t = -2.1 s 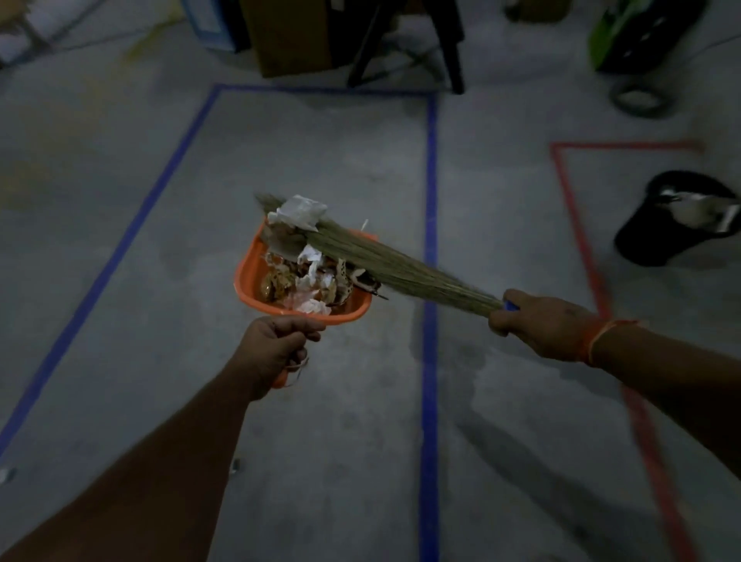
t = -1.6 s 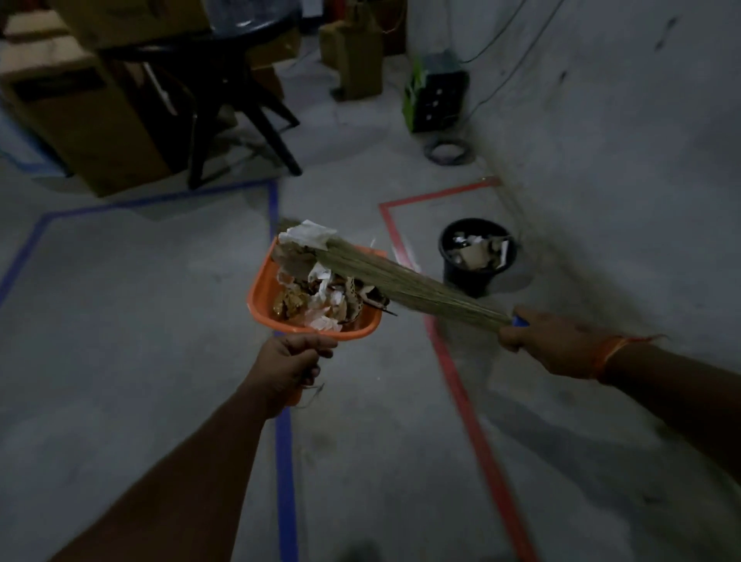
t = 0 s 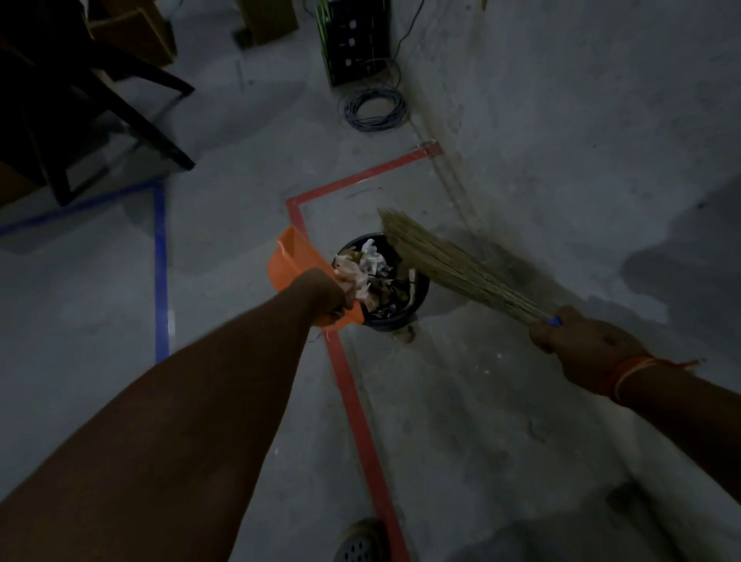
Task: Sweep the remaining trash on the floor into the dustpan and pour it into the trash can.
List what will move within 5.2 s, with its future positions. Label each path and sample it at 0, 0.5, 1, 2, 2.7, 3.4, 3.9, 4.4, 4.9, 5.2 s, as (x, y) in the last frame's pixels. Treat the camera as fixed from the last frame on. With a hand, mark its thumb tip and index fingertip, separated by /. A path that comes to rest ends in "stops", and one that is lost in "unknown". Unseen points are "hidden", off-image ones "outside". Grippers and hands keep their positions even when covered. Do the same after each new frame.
orange dustpan: (303, 272) (309, 282) (315, 294) (234, 466) outside outside outside outside outside outside
grass broom with metal handle: (544, 320) (541, 350) (564, 370) (458, 493) (422, 509) outside outside outside outside outside
crumpled brown scrap: (404, 335) (404, 335) (404, 335) hidden (341, 408) (218, 545) outside outside outside outside
right hand: (562, 349)/(539, 343) (551, 382)/(537, 375) (585, 407)/(561, 395) (477, 517)/(463, 524) (443, 526)/(427, 536) outside outside outside outside outside

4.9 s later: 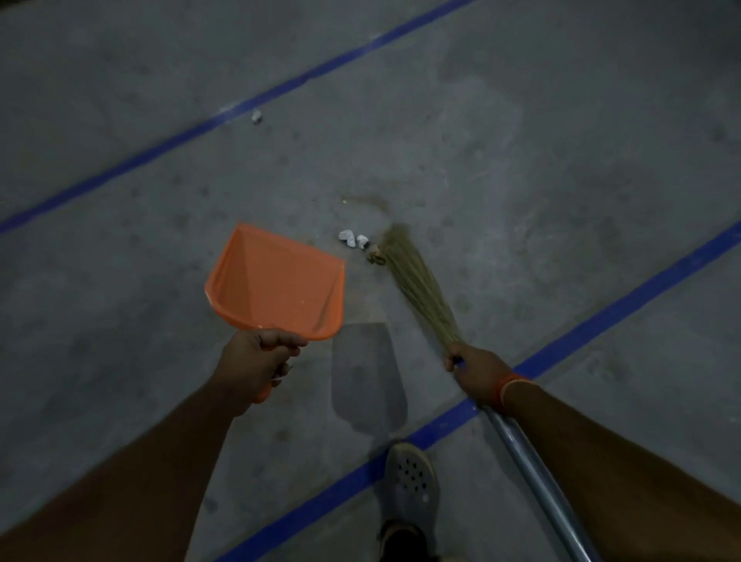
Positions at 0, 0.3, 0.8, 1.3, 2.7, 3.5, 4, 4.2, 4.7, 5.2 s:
orange dustpan: (278, 285) (228, 237) (178, 153) (126, 132) (197, 235) (292, 257) (290, 255) (287, 255) (304, 255) (351, 236)
grass broom with metal handle: (456, 352) (442, 308) (306, 199) (211, 141) (308, 364) (377, 360) (373, 351) (366, 355) (365, 374) (395, 432)
crumpled brown scrap: (375, 255) (375, 255) (375, 255) (375, 255) (375, 255) (375, 255) (341, 252) (345, 253) (350, 258) (396, 263)
crumpled white paper: (353, 240) (353, 240) (353, 240) (353, 240) (353, 240) (353, 240) (333, 230) (341, 225) (341, 231) (393, 222)
left hand: (280, 353)/(300, 346) (237, 303)/(256, 295) (187, 214)/(201, 209) (120, 185)/(135, 182) (168, 271)/(179, 277) (257, 258)/(259, 265) (255, 258)/(256, 266) (255, 260)/(257, 268) (275, 260)/(277, 269) (314, 243)/(315, 259)
right hand: (464, 371)/(452, 370) (448, 325)/(437, 327) (308, 215)/(296, 215) (208, 150)/(205, 154) (303, 378)/(297, 373) (373, 376)/(367, 372) (369, 365)/(365, 362) (364, 370)/(356, 367) (358, 387)/(354, 385) (383, 450)/(377, 443)

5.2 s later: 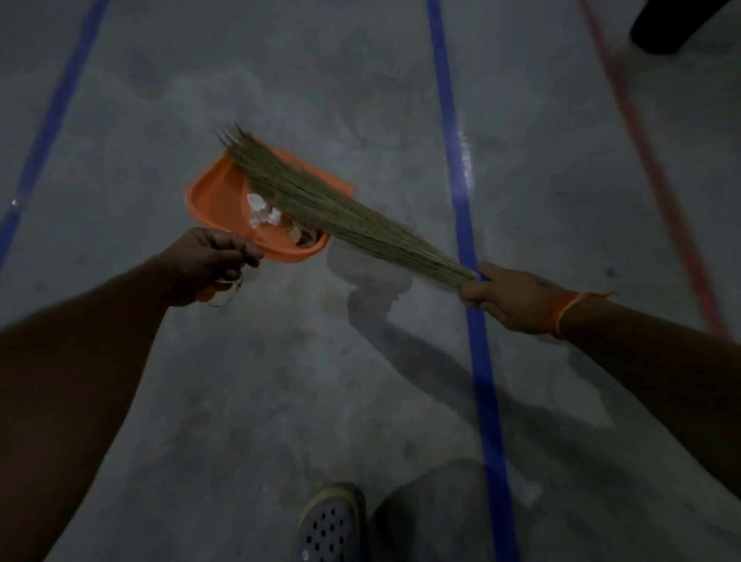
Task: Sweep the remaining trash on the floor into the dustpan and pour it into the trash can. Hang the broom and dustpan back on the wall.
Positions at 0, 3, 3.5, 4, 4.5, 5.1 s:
orange dustpan: (262, 209) hidden outside outside outside outside
grass broom with metal handle: (475, 282) outside outside outside outside outside
right hand: (485, 303)/(477, 305) outside outside outside outside outside

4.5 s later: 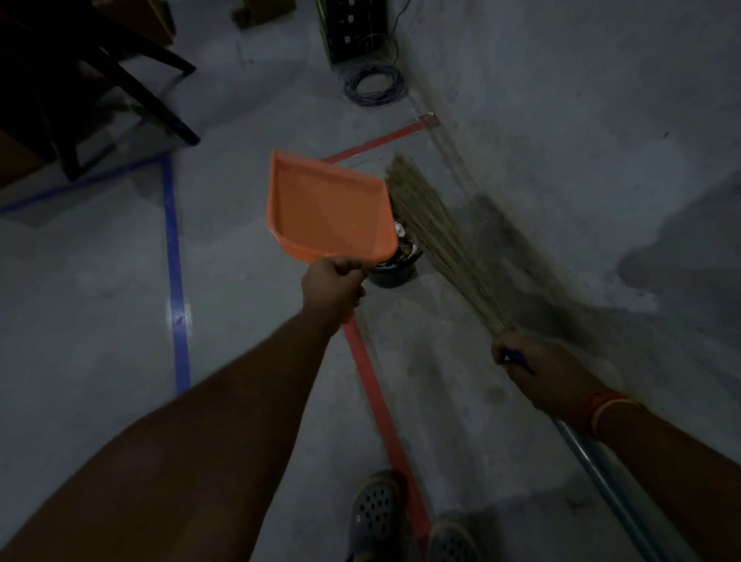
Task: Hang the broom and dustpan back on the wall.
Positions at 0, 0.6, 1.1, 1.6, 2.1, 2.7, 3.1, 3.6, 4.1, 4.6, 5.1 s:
orange dustpan: (331, 212) (309, 221) (168, 177) hidden hidden hidden hidden hidden hidden hidden hidden
grass broom with metal handle: (507, 343) (537, 325) outside hidden hidden hidden hidden hidden hidden hidden hidden
left hand: (355, 276)/(370, 271) (342, 321)/(365, 300) (273, 535)/(353, 481) unknown
right hand: (508, 363)/(500, 365) (527, 348)/(517, 341) outside unknown

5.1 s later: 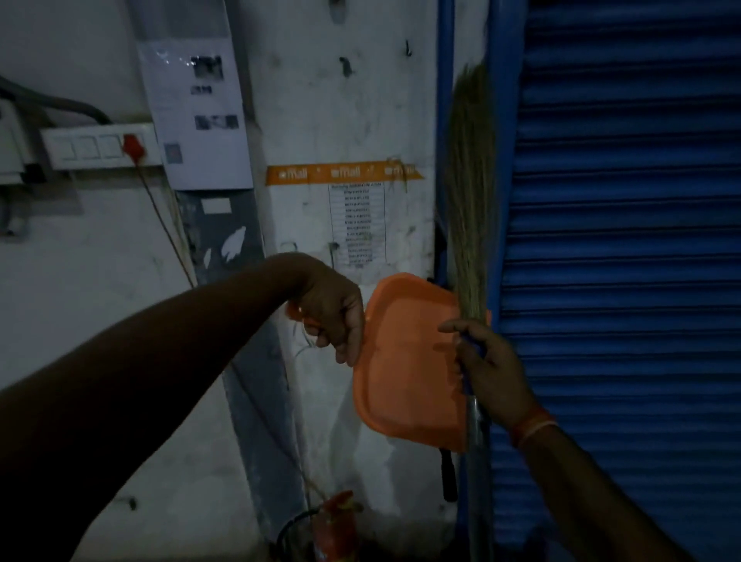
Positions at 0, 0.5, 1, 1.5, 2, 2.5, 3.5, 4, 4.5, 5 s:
orange dustpan: (412, 362) (367, 290) (402, 202) (395, 181) (370, 167) (348, 138) (341, 118) (340, 120) (338, 122) (336, 127)
grass broom with metal handle: (474, 330) (446, 254) (461, 190) (452, 164) (437, 148) (415, 114) (404, 95) (403, 98) (402, 101) (404, 112)
right hand: (462, 334)/(443, 330) (416, 267)/(416, 249) (442, 197)/(437, 181) (434, 173)/(428, 158) (420, 157)/(415, 141) (400, 124)/(394, 107) (389, 104)/(387, 85) unknown

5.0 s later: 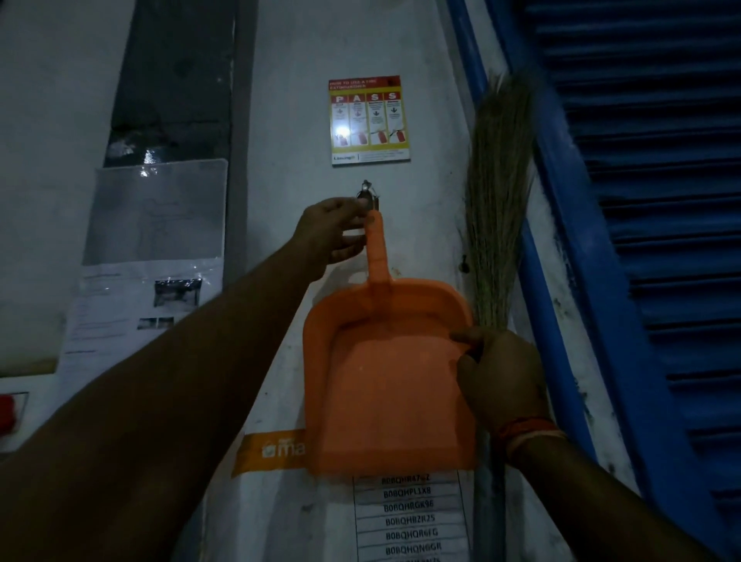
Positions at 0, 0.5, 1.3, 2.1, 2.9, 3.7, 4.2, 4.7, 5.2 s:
orange dustpan: (388, 373) (394, 383) (441, 383) stops
grass broom with metal handle: (491, 338) (511, 368) (586, 412) (564, 365) outside outside outside outside outside
left hand: (366, 203)/(362, 208) (371, 253)/(339, 232) (512, 400)/(498, 368) outside outside (431, 471)/(443, 420) outside/(570, 538) outside (506, 298)/(532, 266)
right hand: (471, 354)/(455, 327) (484, 375)/(473, 352) (545, 415)/(520, 383) (540, 371)/(523, 294) outside outside (643, 386)/(604, 335) (551, 406)/(521, 384) (505, 473)/(479, 460)

